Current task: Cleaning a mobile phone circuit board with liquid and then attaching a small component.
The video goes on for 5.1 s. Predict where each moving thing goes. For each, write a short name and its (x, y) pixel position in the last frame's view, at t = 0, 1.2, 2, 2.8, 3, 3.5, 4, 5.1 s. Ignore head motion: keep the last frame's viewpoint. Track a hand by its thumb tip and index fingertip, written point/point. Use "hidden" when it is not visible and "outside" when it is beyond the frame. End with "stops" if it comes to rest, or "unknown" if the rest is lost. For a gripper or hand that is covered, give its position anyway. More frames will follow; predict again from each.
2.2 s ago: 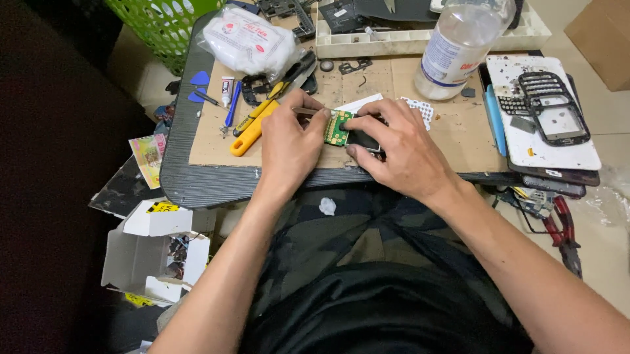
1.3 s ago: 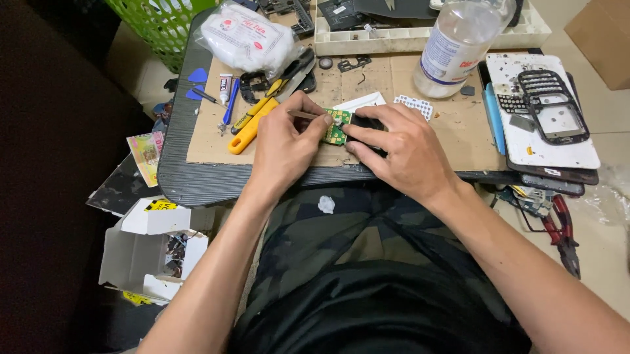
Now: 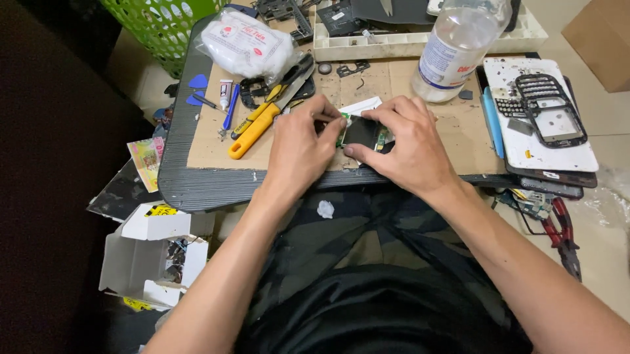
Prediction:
metal tweezers with cotton tip: (324, 118) (335, 113) (363, 114) (345, 111) (345, 113) (341, 107) (341, 112) (328, 129)
left hand: (340, 125)/(340, 121) (352, 119)/(344, 113) (377, 123)/(368, 114) (359, 116)/(348, 108) (357, 114)/(348, 108) (360, 115)/(351, 107) (362, 116)/(351, 109) (351, 133)/(345, 129)
right hand: (347, 147)/(363, 115) (351, 145)/(386, 116) (363, 145)/(383, 120) (355, 149)/(382, 120) stops

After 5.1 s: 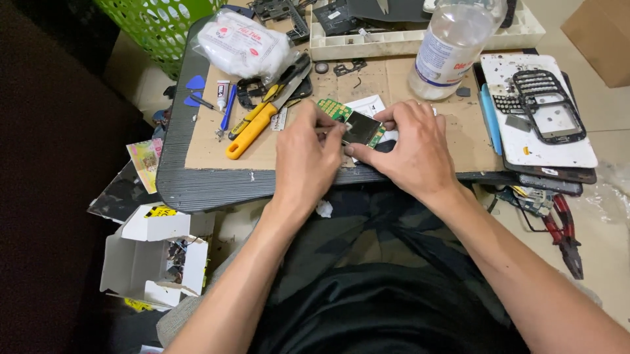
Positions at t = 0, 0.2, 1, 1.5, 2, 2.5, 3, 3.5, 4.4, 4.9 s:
green phone circuit board with screen: (352, 124) (350, 122) (348, 122) (343, 118) (344, 117) (349, 120) (351, 120) (346, 115) (349, 109) (353, 110)
metal tweezers with cotton tip: (324, 129) (317, 128) (312, 141) (318, 143) (327, 142) (328, 131) (322, 118) (296, 112) (281, 114) (280, 114)
left hand: (347, 133)/(341, 129) (340, 135)/(331, 130) (326, 138)/(318, 134) (337, 144)/(329, 141) (341, 143)/(334, 137) (344, 132)/(335, 125) (344, 123)/(337, 119) (317, 114)/(306, 109) (305, 107)/(294, 107) (308, 114)/(298, 114)
right hand: (350, 149)/(377, 121) (350, 149)/(378, 121) (346, 149)/(378, 119) (353, 152)/(373, 117) (353, 151)/(375, 118) (353, 150)/(373, 117) (353, 150)/(374, 118) (355, 146)/(378, 118) (382, 115)/(345, 91) (364, 127)/(353, 90)

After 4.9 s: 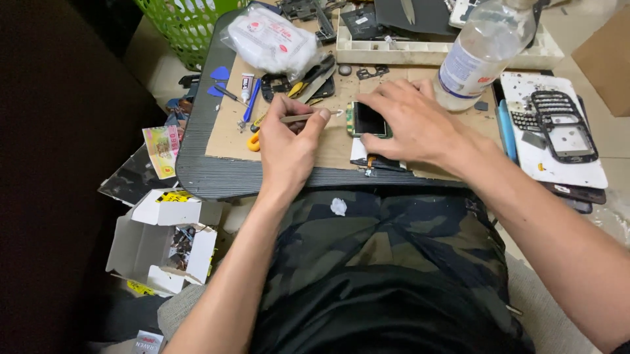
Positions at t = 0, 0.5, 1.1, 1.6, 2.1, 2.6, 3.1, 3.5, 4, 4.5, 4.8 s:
green phone circuit board with screen: (372, 119) (379, 131) (381, 131) (382, 130) (382, 131) (385, 132) stops
metal tweezers with cotton tip: (302, 117) (335, 133) (333, 141) (338, 139) (333, 142) (335, 139) (333, 142) (329, 143) (326, 138) (331, 131) (321, 126)
left hand: (331, 119)/(320, 118) (351, 135)/(343, 132) (349, 140)/(341, 138) (354, 140)/(347, 139) (351, 140)/(344, 139) (348, 138)/(340, 135) (351, 146)/(344, 143) (346, 148)/(339, 143) (344, 143)/(335, 138) (354, 141)/(344, 133) (352, 132)/(347, 128)
right hand: (382, 136)/(374, 100) (364, 145)/(366, 115) (360, 147)/(365, 114) (362, 146)/(366, 112) (361, 146)/(367, 113) (363, 148)/(366, 112) (365, 152)/(365, 117) (364, 153)/(365, 119) (367, 153)/(370, 118) (365, 148)/(370, 131) (368, 147)/(370, 127)

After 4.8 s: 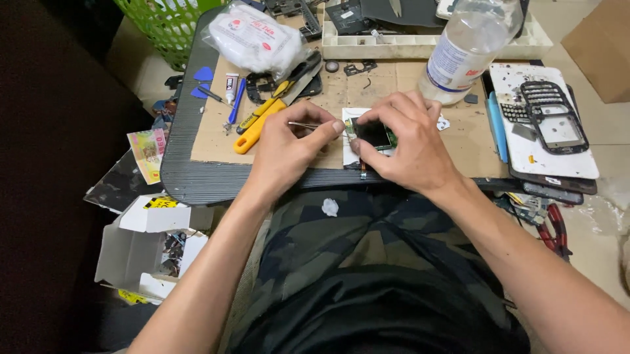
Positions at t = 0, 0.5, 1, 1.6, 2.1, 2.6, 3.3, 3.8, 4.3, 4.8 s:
metal tweezers with cotton tip: (308, 125) (318, 121) (307, 119) (321, 126) (316, 126) (316, 129) (317, 131) (319, 133) (318, 133) (313, 125)
left hand: (340, 129)/(335, 126) (334, 132)/(337, 114) (326, 121)/(333, 113) (337, 135)/(339, 120) (336, 134)/(334, 126) (336, 139)/(336, 133) (336, 141)/(337, 135) (336, 141)/(337, 136) (336, 142)/(336, 135) (334, 136)/(335, 130)
right hand: (357, 144)/(358, 123) (358, 139)/(355, 132) (369, 122)/(372, 120) (364, 137)/(370, 127) (360, 140)/(368, 129) (362, 128)/(354, 123) stops

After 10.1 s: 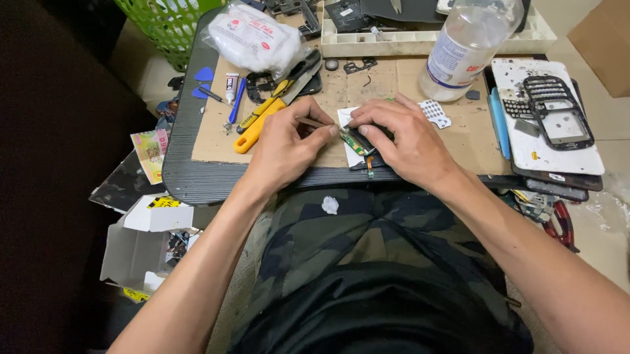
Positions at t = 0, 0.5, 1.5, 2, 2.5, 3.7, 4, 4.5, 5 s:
metal tweezers with cotton tip: (312, 122) (316, 105) (330, 112) (320, 113) (319, 130) (331, 142) (335, 134) (336, 144) (333, 144)
white display panel with flex cable: (356, 155) (357, 157) (372, 159) stops
left hand: (333, 132)/(334, 125) (333, 125)/(334, 120) (349, 133)/(346, 125) (339, 128)/(335, 118) (339, 136)/(335, 129) (346, 143)/(345, 138) (347, 142)/(346, 135) (357, 146)/(357, 141) (349, 144)/(348, 139)
right hand: (362, 128)/(354, 129) (361, 128)/(353, 128) (376, 124)/(353, 121) (371, 122)/(352, 117) (362, 126)/(355, 123) stops

